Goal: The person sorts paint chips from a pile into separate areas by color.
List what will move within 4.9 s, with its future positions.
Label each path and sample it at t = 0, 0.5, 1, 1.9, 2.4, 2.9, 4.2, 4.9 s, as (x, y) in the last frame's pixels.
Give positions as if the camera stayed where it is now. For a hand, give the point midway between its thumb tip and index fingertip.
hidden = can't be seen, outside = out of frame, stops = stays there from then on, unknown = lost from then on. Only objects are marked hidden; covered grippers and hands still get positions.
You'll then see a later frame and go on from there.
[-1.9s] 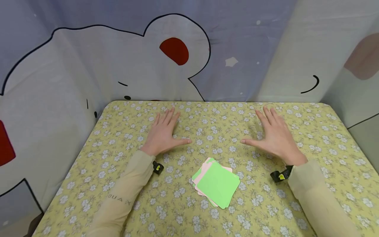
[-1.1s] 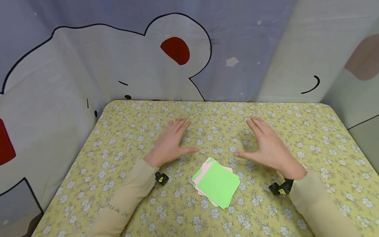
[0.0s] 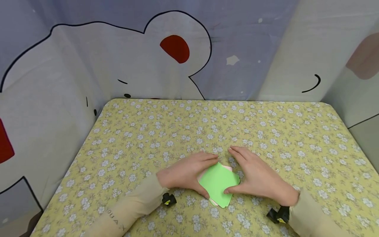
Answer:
green paint chip: (219, 184) (219, 181) (219, 174) (202, 137) (189, 124) (184, 122) stops
left hand: (213, 175) (213, 176) (212, 169) (196, 136) (183, 123) (178, 122) (186, 127) (200, 143)
right hand: (225, 168) (221, 177) (220, 175) (208, 138) (194, 123) (189, 123) (199, 121) (214, 135)

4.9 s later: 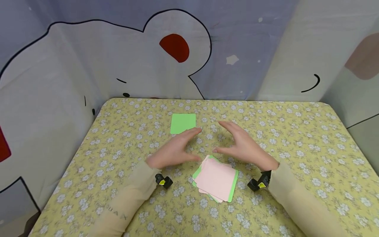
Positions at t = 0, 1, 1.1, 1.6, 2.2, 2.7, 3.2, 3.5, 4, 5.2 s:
pink paint chip: (216, 179) (216, 179) (216, 179) (216, 179) (217, 176) (219, 172) (221, 159) (223, 146) (226, 126) (226, 127)
left hand: (199, 143) (210, 166) (210, 169) (210, 173) (212, 171) (212, 168) (213, 156) (214, 144) (218, 126) (220, 125)
right hand: (214, 135) (223, 156) (223, 158) (221, 167) (220, 178) (222, 173) (225, 160) (227, 146) (229, 126) (228, 124)

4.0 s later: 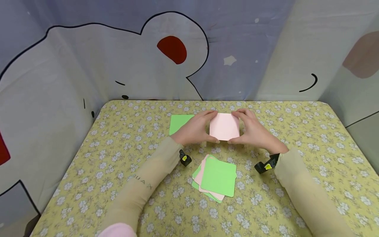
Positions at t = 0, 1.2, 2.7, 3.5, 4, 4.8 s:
left hand: (216, 126) (218, 126) (211, 143) (213, 165) (212, 173) (212, 169)
right hand: (228, 127) (227, 124) (228, 142) (225, 160) (222, 172) (223, 173)

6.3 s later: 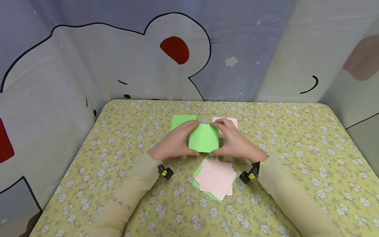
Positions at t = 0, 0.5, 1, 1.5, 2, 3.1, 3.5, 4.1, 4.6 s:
green paint chip: (204, 138) (191, 121) (183, 117) (183, 123) stops
left hand: (197, 137) (185, 121) (177, 117) (178, 123) (178, 123) (179, 121) (185, 124) (194, 132) (202, 144)
right hand: (208, 138) (196, 122) (187, 117) (186, 123) (186, 124) (189, 116) (195, 114) (206, 120) (214, 131)

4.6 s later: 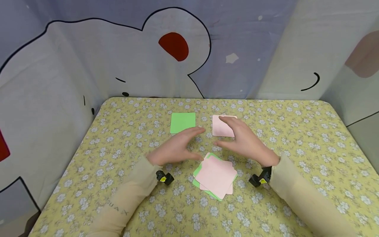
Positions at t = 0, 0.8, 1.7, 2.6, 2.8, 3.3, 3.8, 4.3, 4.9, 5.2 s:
pink paint chip: (216, 176) (216, 176) (217, 173) (218, 169) (217, 168) (218, 167) (219, 162) (219, 154) (223, 140) (224, 131)
left hand: (202, 143) (210, 162) (212, 169) (214, 166) (214, 165) (213, 165) (212, 160) (211, 153) (215, 140) (216, 131)
right hand: (214, 130) (220, 149) (218, 164) (218, 170) (218, 170) (220, 167) (221, 163) (223, 154) (228, 141) (229, 132)

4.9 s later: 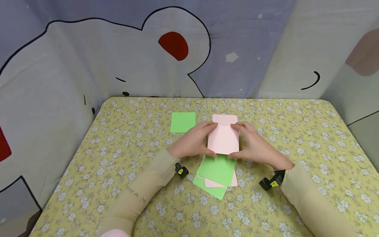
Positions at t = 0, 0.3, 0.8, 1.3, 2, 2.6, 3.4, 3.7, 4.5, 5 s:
pink paint chip: (223, 139) (224, 130) (225, 121) (225, 123) stops
left hand: (215, 139) (216, 131) (216, 120) (217, 123) (218, 123) (217, 121) (214, 130) (214, 134) (212, 148) (213, 158)
right hand: (228, 140) (229, 131) (229, 120) (227, 123) (228, 123) (230, 120) (229, 125) (229, 129) (227, 145) (225, 155)

